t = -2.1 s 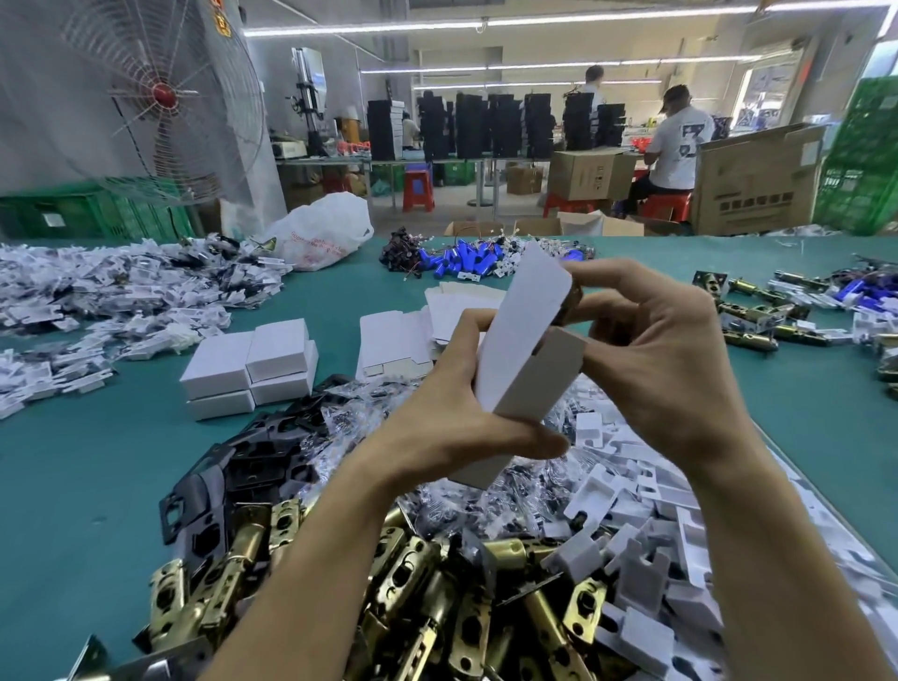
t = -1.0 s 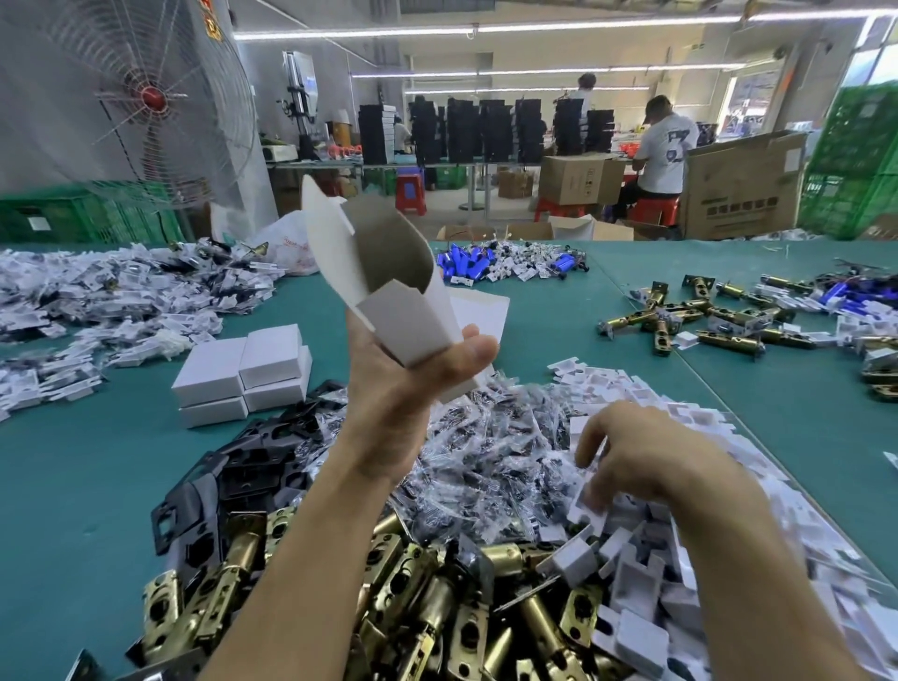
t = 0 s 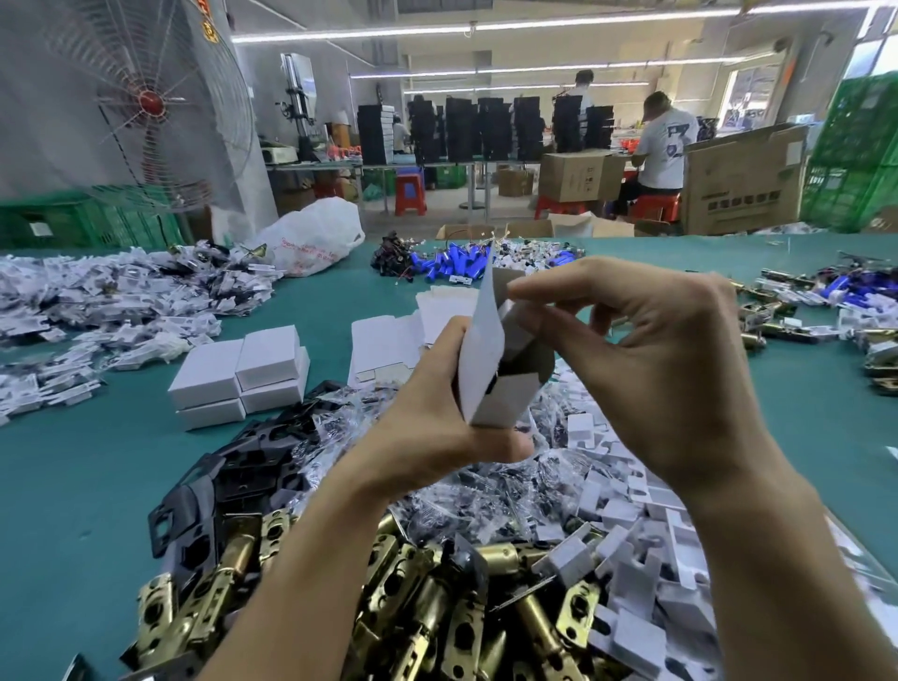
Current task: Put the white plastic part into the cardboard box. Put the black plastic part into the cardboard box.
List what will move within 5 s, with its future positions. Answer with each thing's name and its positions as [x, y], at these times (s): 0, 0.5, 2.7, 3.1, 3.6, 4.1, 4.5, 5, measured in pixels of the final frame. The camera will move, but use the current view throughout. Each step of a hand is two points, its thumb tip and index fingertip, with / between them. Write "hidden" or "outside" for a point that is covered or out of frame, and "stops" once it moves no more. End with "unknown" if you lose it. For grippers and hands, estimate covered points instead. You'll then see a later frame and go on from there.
white cardboard box: [501, 358] [523, 399] [263, 253] [286, 260] [424, 305] [436, 302] [439, 290] [406, 318]
black plastic plate: hidden hidden hidden hidden [475, 174] [402, 211] [437, 247] [385, 301]
left hand: [526, 442]/[509, 353] [536, 491]/[532, 389] [274, 247]/[258, 254] [300, 255]/[299, 270] [442, 321]/[434, 306] [471, 357]/[441, 301] [464, 338]/[450, 300] [459, 346]/[439, 340]
right hand: [524, 315]/[513, 292] [530, 372]/[510, 368] [300, 421]/[306, 409] [340, 376]/[335, 392] [505, 167]/[501, 137] [437, 180]/[422, 164] [456, 199]/[451, 189] [406, 277]/[407, 277]

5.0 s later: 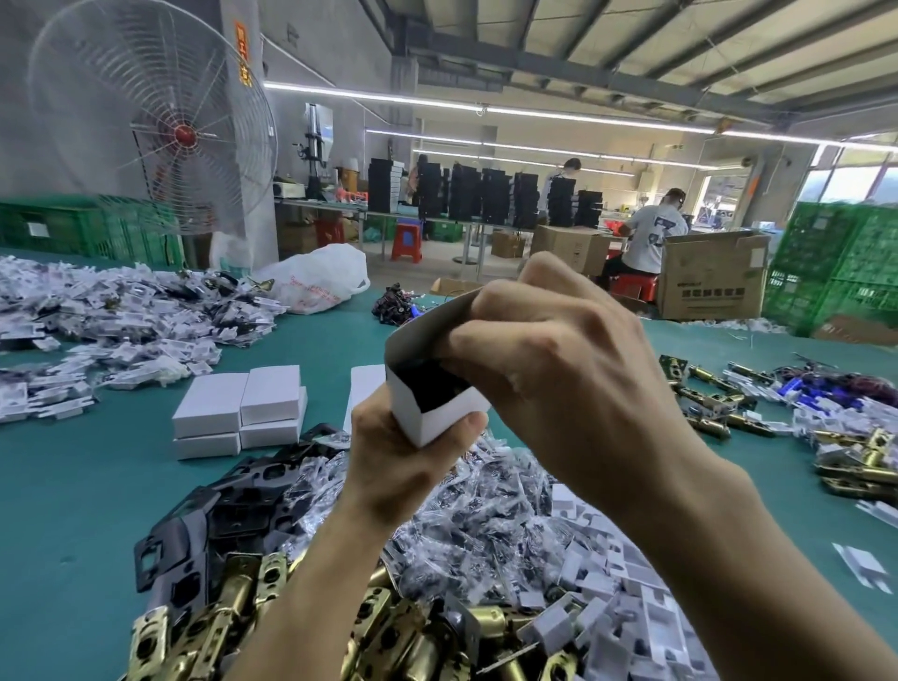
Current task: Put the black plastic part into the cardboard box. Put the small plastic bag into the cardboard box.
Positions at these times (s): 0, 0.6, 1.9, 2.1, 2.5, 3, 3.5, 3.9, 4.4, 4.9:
white cardboard box: [432, 386] [446, 370] [452, 383] [458, 390] [459, 393] [455, 391] [477, 427] [493, 485] [496, 512] [500, 515]
small clear plastic bag: hidden hidden [469, 320] [468, 352] hidden hidden hidden hidden hidden hidden
left hand: [478, 417]/[458, 408] [480, 417]/[457, 388] [478, 418]/[466, 382] [475, 423]/[472, 388] [477, 419]/[467, 383] [480, 417]/[467, 382] [488, 431]/[493, 399] [498, 445]/[470, 384] [502, 476]/[495, 470] [497, 478]/[504, 451]
right hand: [454, 363]/[451, 360] [491, 313]/[472, 307] [481, 303]/[477, 301] [478, 340]/[470, 325] [501, 350]/[458, 350] [462, 387]/[469, 378] [511, 405]/[502, 362] [514, 463]/[502, 424] [516, 488]/[523, 471] [524, 453]/[511, 447]

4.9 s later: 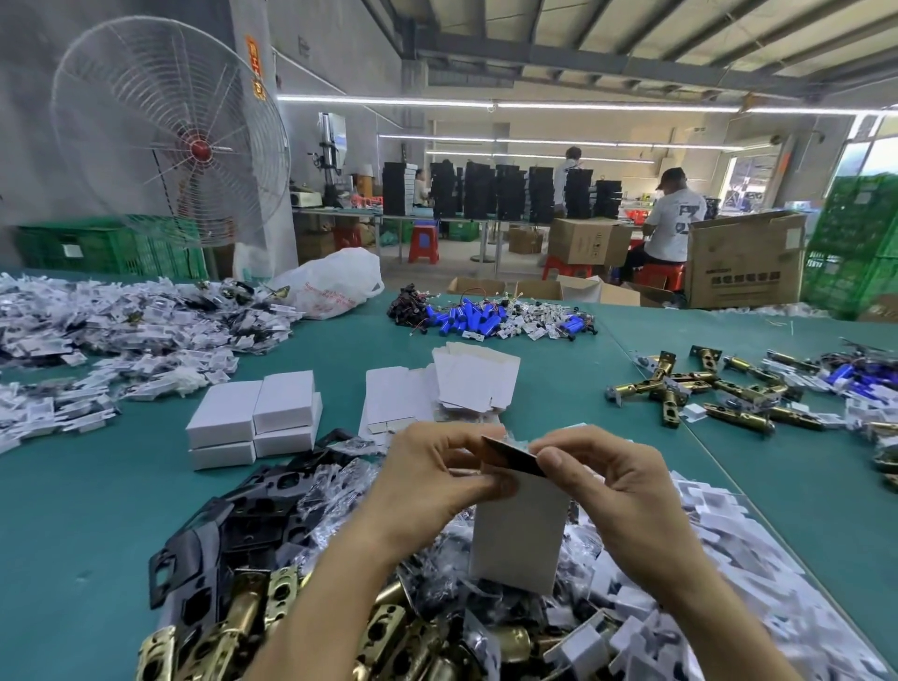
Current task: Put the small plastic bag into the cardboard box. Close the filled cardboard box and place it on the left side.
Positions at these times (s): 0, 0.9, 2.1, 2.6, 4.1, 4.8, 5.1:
white cardboard box: [519, 527] [529, 523] [520, 524] [519, 524] [516, 527] [546, 420] [518, 412]
left hand: [515, 485]/[522, 456] [520, 489]/[515, 440] [517, 503]/[517, 445] [517, 505]/[515, 449] [517, 492]/[510, 469] [525, 440]/[507, 395] [510, 404]/[470, 388]
right hand: [543, 458]/[529, 452] [562, 480]/[553, 458] [541, 461]/[519, 449] [547, 468]/[525, 458] [533, 492]/[522, 465] [603, 418]/[603, 386] [572, 421]/[573, 403]

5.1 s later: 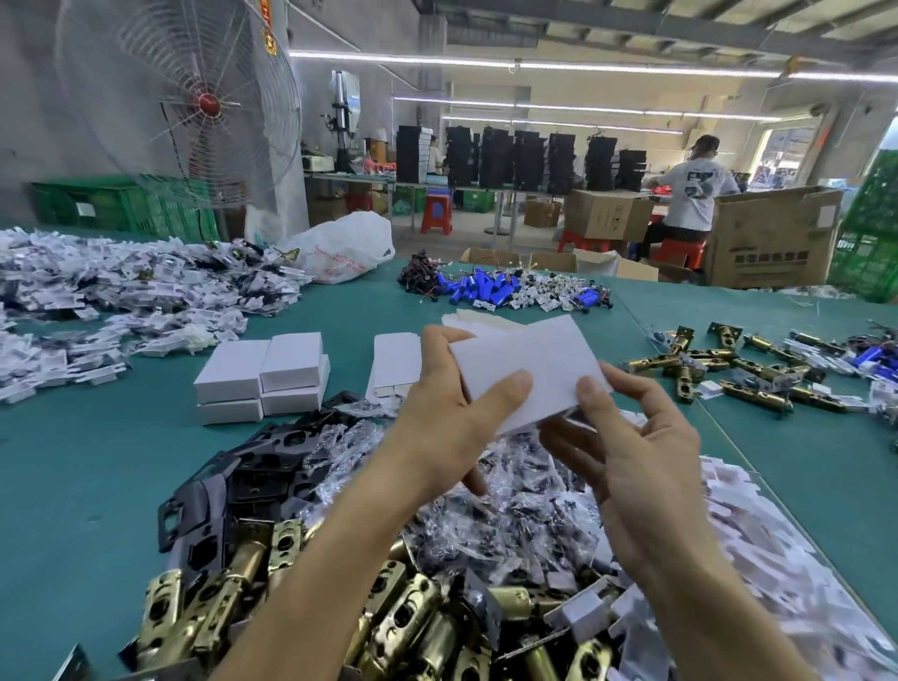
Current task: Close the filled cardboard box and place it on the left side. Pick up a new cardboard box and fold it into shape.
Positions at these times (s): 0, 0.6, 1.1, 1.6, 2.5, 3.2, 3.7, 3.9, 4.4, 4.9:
white cardboard box: [530, 374] [353, 305] [228, 348] stops
white cardboard box: [397, 362] [397, 362] [397, 362] [397, 362] [397, 362] [416, 333] [443, 313] [459, 368] [585, 393] [598, 408]
left hand: [522, 365]/[480, 349] [342, 318]/[323, 329] [219, 355]/[200, 364] [269, 363]/[204, 345] [410, 387]/[377, 372] [371, 366]/[373, 358] [364, 339]/[371, 338] [359, 347]/[375, 354] [445, 322]/[450, 322] [584, 501]/[538, 325]
right hand: [587, 385]/[587, 368] [517, 428]/[520, 397] [525, 436]/[515, 419] [525, 442]/[519, 429] [520, 453]/[514, 443] [525, 466]/[521, 459] [528, 462]/[525, 453] [519, 462]/[517, 449] [560, 393]/[541, 402] [563, 393]/[576, 383]

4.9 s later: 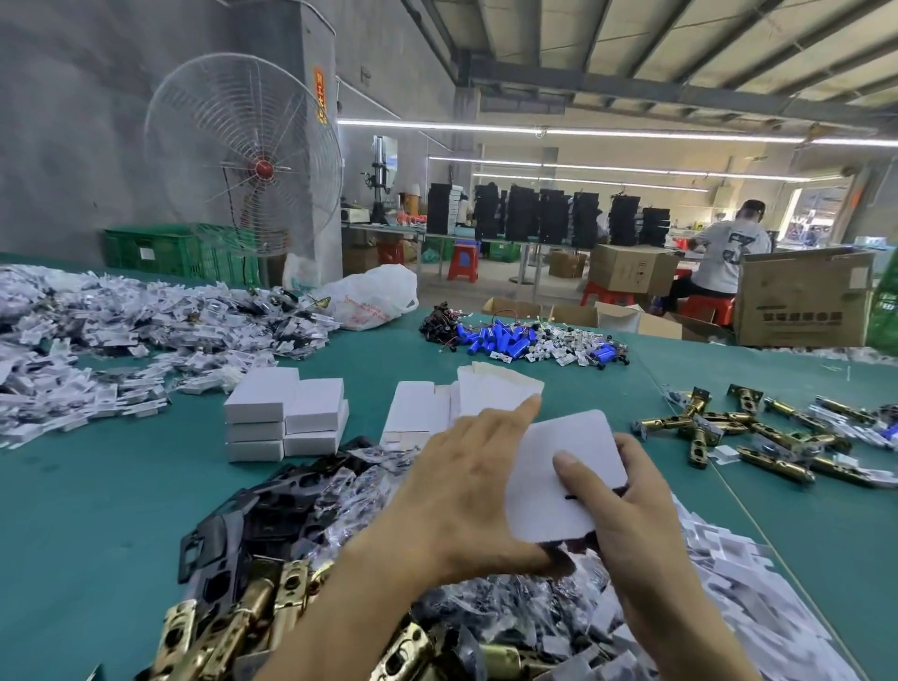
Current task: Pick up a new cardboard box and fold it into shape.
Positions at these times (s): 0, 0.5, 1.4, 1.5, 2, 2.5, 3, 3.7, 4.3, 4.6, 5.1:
white cardboard box: [554, 475] [507, 469] [464, 492] [468, 494] [487, 505] [501, 502] [497, 506] [509, 523] [523, 511] stops
left hand: [573, 561]/[535, 387] [565, 505]/[563, 402] [504, 436]/[531, 408] [504, 439]/[527, 406] [531, 434]/[524, 405] [536, 440]/[515, 424] [534, 442]/[508, 457] [574, 532]/[519, 447] [600, 565]/[503, 437] [582, 551]/[514, 444] [569, 548]/[533, 424]
right hand: [557, 453]/[569, 444] [539, 466]/[572, 410] [534, 478]/[560, 413] [539, 476]/[555, 405] [560, 477]/[549, 440] [559, 476]/[560, 460] [550, 479]/[552, 449] [559, 475]/[572, 421] [546, 463]/[551, 458] [563, 460]/[569, 455] [557, 463]/[555, 459]

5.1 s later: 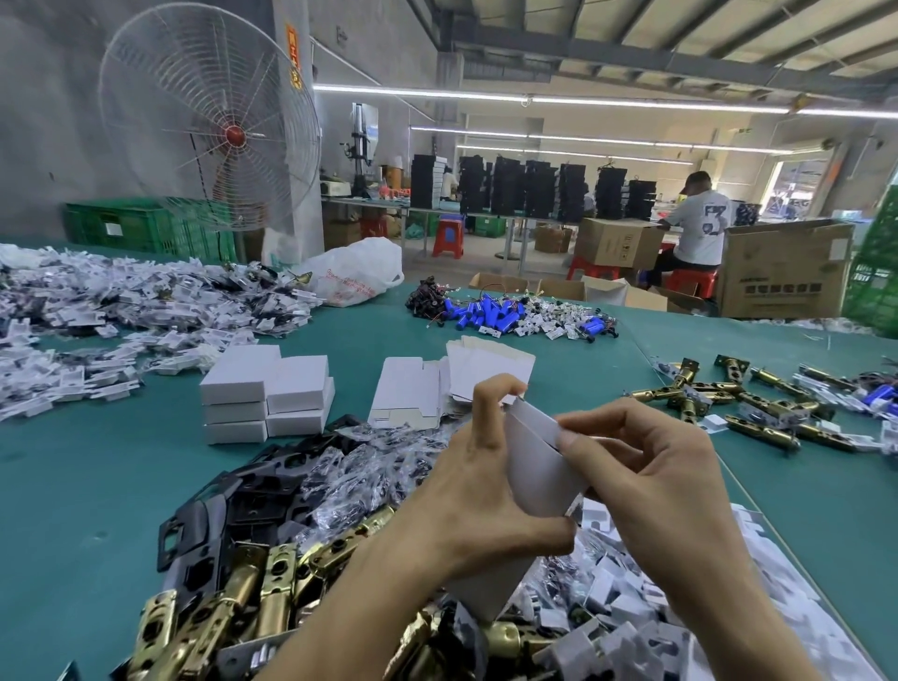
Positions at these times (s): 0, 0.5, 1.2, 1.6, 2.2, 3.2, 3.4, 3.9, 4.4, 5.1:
white cardboard box: [530, 491] [526, 476] [524, 473] [539, 472] [529, 474] [497, 443] [516, 427] [470, 413] [392, 372] [341, 289]
left hand: [569, 524]/[531, 398] [563, 506]/[526, 388] [570, 499]/[521, 369] [569, 520]/[546, 373] [567, 513]/[527, 440] [539, 463]/[515, 390] [568, 479]/[520, 348] [451, 342]/[526, 391] [438, 339]/[391, 353] [421, 313]/[337, 273]
right hand: [557, 437]/[555, 433] [573, 454]/[545, 418] [577, 430]/[563, 406] [546, 431]/[559, 430] [535, 428]/[529, 435] [504, 452]/[498, 424] [546, 430]/[542, 404] [497, 473]/[499, 416] [436, 530]/[433, 503] [368, 640]/[372, 614]

